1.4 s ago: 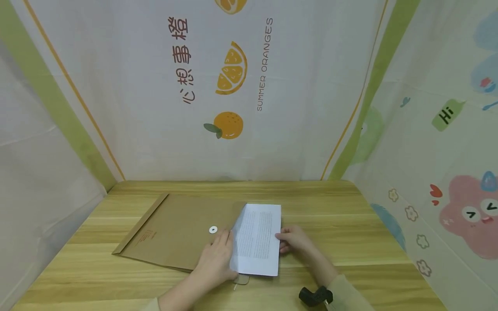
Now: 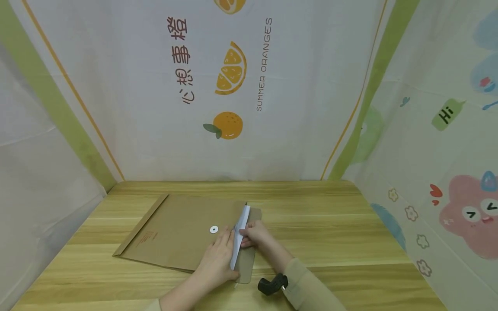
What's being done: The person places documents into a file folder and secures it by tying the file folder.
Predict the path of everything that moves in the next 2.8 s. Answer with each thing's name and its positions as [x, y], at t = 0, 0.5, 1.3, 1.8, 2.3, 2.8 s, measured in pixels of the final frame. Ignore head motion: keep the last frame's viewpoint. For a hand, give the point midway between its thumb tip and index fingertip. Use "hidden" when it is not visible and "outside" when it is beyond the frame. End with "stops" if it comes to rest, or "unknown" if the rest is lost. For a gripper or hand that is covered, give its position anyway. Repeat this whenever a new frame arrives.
white printed documents: [240, 236] [238, 234] [236, 234] [239, 225] hidden hidden

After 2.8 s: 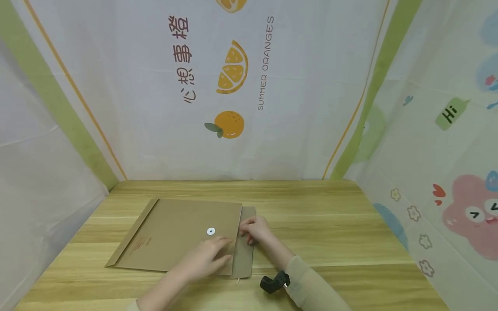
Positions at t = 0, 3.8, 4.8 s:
brown string-tie file folder: [186, 237] [220, 215] [238, 204]
left hand: [228, 248] [159, 221] [178, 220]
right hand: [237, 229] [272, 216] [280, 206]

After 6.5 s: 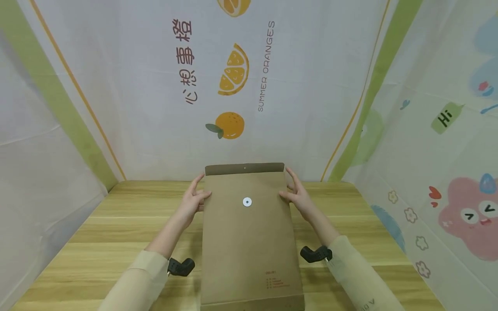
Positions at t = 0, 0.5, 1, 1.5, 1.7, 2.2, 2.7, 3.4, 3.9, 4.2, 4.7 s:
left hand: [203, 183] [207, 182] [212, 185] [214, 183] [213, 181] [212, 180] [214, 180] [210, 184] [208, 182] [200, 180] [197, 179]
right hand: [280, 179] [280, 179] [281, 180] [280, 181] [279, 182] [273, 184] [253, 185] [244, 191] [247, 220] [252, 248] [268, 263]

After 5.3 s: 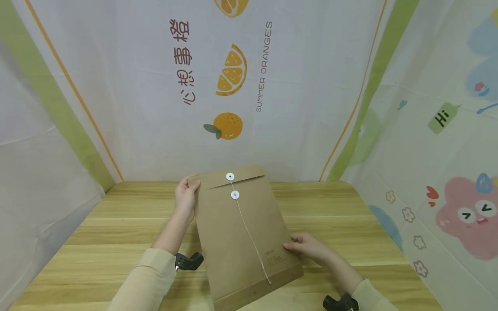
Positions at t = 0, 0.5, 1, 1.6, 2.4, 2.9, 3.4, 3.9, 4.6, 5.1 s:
brown string-tie file folder: [242, 232] [243, 226] [242, 213] [258, 212] [282, 229] [288, 237] [290, 240] stops
left hand: [194, 178] [190, 173] [179, 170] [193, 188] [221, 241] [232, 253] [232, 255] [235, 242] stops
right hand: [280, 244] [294, 249] [292, 234] [302, 225] [327, 213] [328, 215] [327, 220] [325, 219] [286, 231] [280, 237]

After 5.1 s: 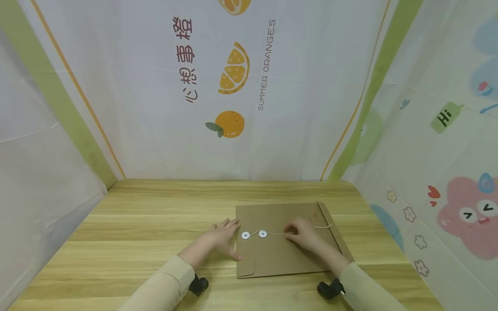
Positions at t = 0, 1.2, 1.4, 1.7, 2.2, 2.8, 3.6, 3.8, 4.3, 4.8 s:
right hand: [281, 235] [282, 227] [275, 221] [261, 216] [242, 223] [246, 219] [251, 221] stops

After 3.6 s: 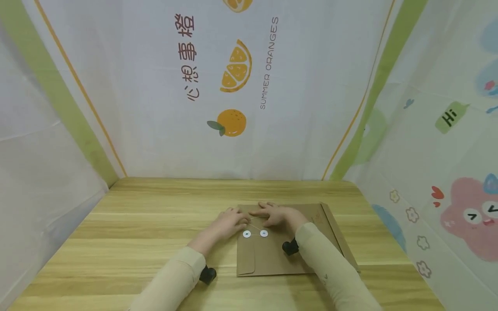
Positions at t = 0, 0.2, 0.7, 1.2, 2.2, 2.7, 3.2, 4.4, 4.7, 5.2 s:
left hand: [245, 225] [246, 226] [243, 228] [236, 233] [235, 232] [236, 240] [238, 254] [248, 265] [235, 241] [239, 230]
right hand: [252, 220] [252, 220] [253, 219] [253, 220] [254, 219] [253, 220] [253, 220] [253, 219] [257, 216] [253, 242]

